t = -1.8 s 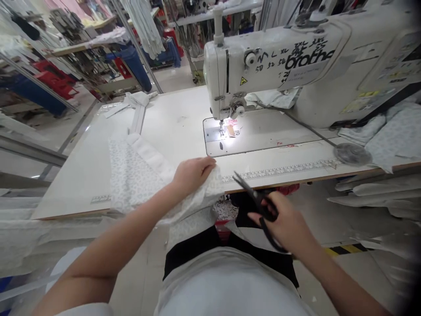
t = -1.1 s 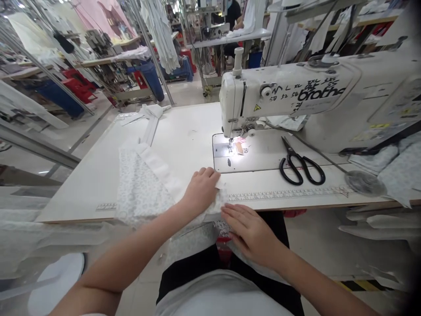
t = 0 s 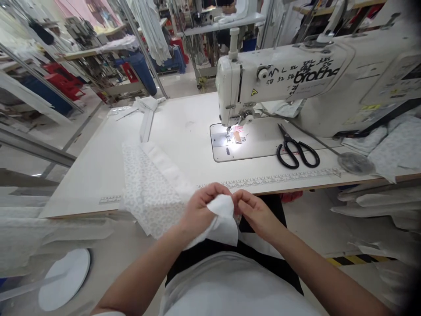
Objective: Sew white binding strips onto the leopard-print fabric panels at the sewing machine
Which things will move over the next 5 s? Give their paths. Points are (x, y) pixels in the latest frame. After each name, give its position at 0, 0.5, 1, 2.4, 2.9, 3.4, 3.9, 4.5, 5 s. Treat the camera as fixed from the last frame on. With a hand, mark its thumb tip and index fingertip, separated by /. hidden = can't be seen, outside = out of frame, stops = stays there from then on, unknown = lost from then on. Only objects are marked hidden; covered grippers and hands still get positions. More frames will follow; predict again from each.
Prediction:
leopard-print panel with white edging: (161, 191) (163, 200) (159, 206) hidden hidden hidden hidden hidden hidden
leopard-print panel with label: hidden hidden hidden (182, 181) (197, 179) (200, 171) stops
white binding strip: (258, 244) (258, 244) (258, 244) (258, 244) (258, 244) (272, 220) (225, 209) (191, 176) (221, 201)
left hand: (233, 205)/(232, 202) (222, 225)/(222, 235) (209, 256)/(204, 242) (193, 140)/(191, 124) (232, 173)/(234, 154) (242, 226)/(247, 224) (216, 164)/(223, 168) (192, 129)/(216, 148) (214, 148)/(219, 155)
right hand: (231, 210)/(231, 210) (235, 205)/(241, 217) (246, 238)/(236, 238) (220, 236)/(218, 235) (235, 237)/(230, 235) (262, 230)/(266, 238) (236, 232)/(245, 238) (201, 196)/(205, 196) (221, 214)/(220, 210)

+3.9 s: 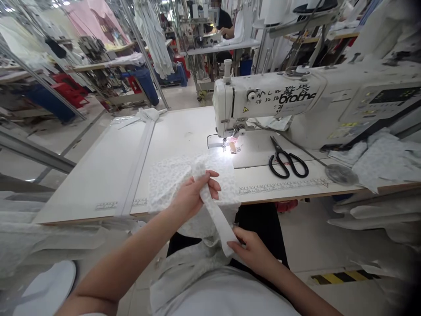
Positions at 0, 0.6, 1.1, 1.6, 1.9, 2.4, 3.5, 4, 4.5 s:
leopard-print panel with label: (181, 184) (181, 184) (181, 184) (191, 190) (190, 192) (189, 188) (189, 189) (187, 185) (188, 183)
white binding strip: (216, 213) (196, 176) (213, 200) (228, 185) (223, 203) (224, 201) (223, 201) (223, 197) (224, 195)
left hand: (211, 172)/(218, 177) (190, 141)/(211, 158) (209, 158)/(215, 164) (222, 151)/(222, 153) (220, 156)/(220, 159) (221, 153)/(220, 157) (222, 157)/(224, 159) (226, 162)/(226, 153) (224, 159)/(225, 152)
right hand: (230, 240)/(239, 247) (195, 203)/(200, 203) (215, 221)/(215, 218) (233, 218)/(229, 219) (227, 239)/(225, 246) (225, 231)/(220, 234) (224, 230)/(221, 234) (226, 222)/(221, 225) (229, 220)/(222, 221)

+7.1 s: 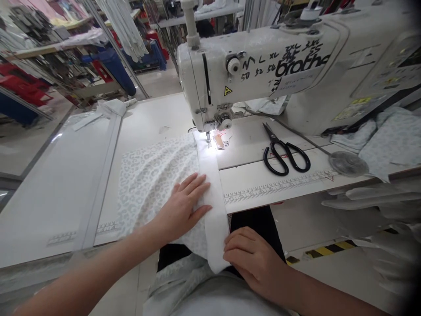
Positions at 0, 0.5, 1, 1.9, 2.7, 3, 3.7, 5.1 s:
leopard-print panel with label: (163, 186) (160, 178) (161, 165) (163, 158) (165, 167) (166, 166) (158, 167) (161, 142)
white binding strip: (214, 197) (210, 188) (209, 169) (207, 167) (212, 179) (212, 177) (209, 176) (200, 141)
left hand: (208, 206)/(211, 184) (207, 191)/(207, 169) (204, 178)/(207, 163) (208, 235)/(216, 201) (214, 244)/(223, 242) (217, 238)/(224, 232) (212, 222)/(222, 219) (204, 164)/(208, 149)
right hand: (232, 253)/(224, 264) (228, 226)/(220, 236) (218, 181)/(215, 190) (228, 233)/(222, 227) (227, 229)/(229, 241) (226, 228)/(231, 248) (232, 243)/(225, 245) (213, 155)/(213, 162)

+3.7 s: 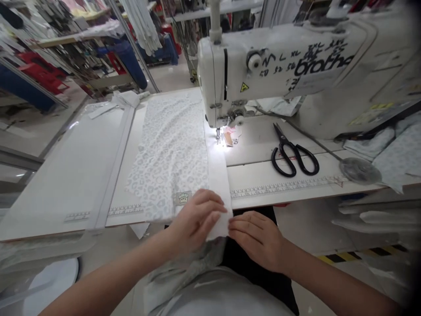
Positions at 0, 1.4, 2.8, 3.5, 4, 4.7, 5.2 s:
leopard-print panel with label: (170, 158) (173, 135) (175, 125) (167, 136) (97, 165) (143, 135) (144, 134)
white binding strip: (218, 171) (210, 137) (199, 124) (204, 133) (69, 200) (128, 153) (130, 151)
left hand: (218, 215)/(228, 213) (212, 160)/(217, 145) (205, 143)/(217, 141) (200, 133)/(200, 139) (163, 162)/(166, 150) (212, 148)/(216, 143) (210, 145)/(217, 143)
right hand: (236, 237)/(228, 237) (222, 151)/(222, 158) (225, 151)/(221, 145) (218, 159)/(210, 156) (170, 206)/(170, 174) (223, 163)/(219, 151) (224, 161)/(219, 147)

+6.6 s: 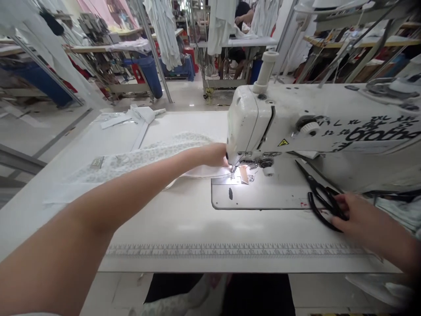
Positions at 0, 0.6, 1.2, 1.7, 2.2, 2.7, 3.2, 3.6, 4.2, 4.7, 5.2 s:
black scissors: (321, 195) (277, 224) (257, 266) (248, 244) (247, 241) (253, 249) (268, 255) (264, 271) (261, 283) (290, 240) (333, 198)
leopard-print panel with label: (148, 158) (131, 176) (117, 220) (134, 219) (131, 221) (134, 221) (132, 230) (130, 231) (129, 228) (128, 230) (122, 230)
white binding strip: (69, 195) (100, 201) (83, 252) (99, 246) (96, 247) (100, 245) (94, 257) (92, 259) (92, 257) (88, 258) (82, 259)
left hand: (231, 168)/(237, 161) (218, 182)/(210, 188) (223, 266)/(221, 259) (225, 260)/(225, 256) (229, 265)/(228, 245) (226, 256)/(228, 254) (234, 281)/(231, 266) (218, 269)/(215, 254) (215, 270)/(212, 260) (203, 277)/(211, 264) (198, 261)/(205, 238)
right hand: (325, 210)/(331, 203) (269, 242)/(279, 226) (241, 280)/(263, 289) (239, 264)/(243, 258) (233, 261)/(240, 251) (234, 262)/(244, 253) (242, 270)/(255, 265) (256, 304)/(267, 280) (255, 314)/(271, 301) (282, 258)/(302, 261) (220, 283)/(219, 271)

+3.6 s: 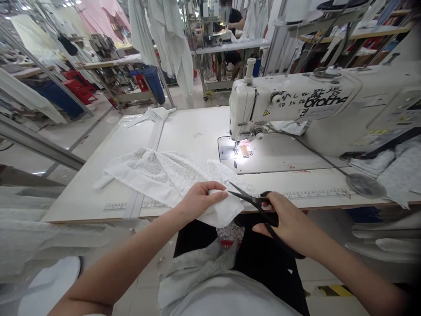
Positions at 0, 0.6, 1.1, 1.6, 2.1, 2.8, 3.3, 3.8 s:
black scissors: (262, 209) (260, 216) (282, 192) (313, 159) stops
leopard-print panel with label: (171, 176) (170, 175) (170, 175) (167, 173) (170, 178) (182, 220) (166, 215) (153, 234)
white binding strip: (153, 188) (151, 188) (150, 187) (148, 185) (150, 190) (159, 234) (145, 230) (179, 260)
left hand: (229, 194)/(226, 193) (227, 196)/(225, 198) (219, 201)/(224, 199) (215, 199)/(219, 183) (231, 204)/(243, 206) (255, 262)/(255, 253) (227, 213)/(228, 206) (139, 253)/(151, 242)
right hand: (256, 221)/(263, 208) (256, 227)/(266, 219) (274, 200)/(289, 200) (231, 199)/(230, 196) (240, 207)/(241, 211) (249, 261)/(250, 232) (235, 221)/(234, 230) unknown

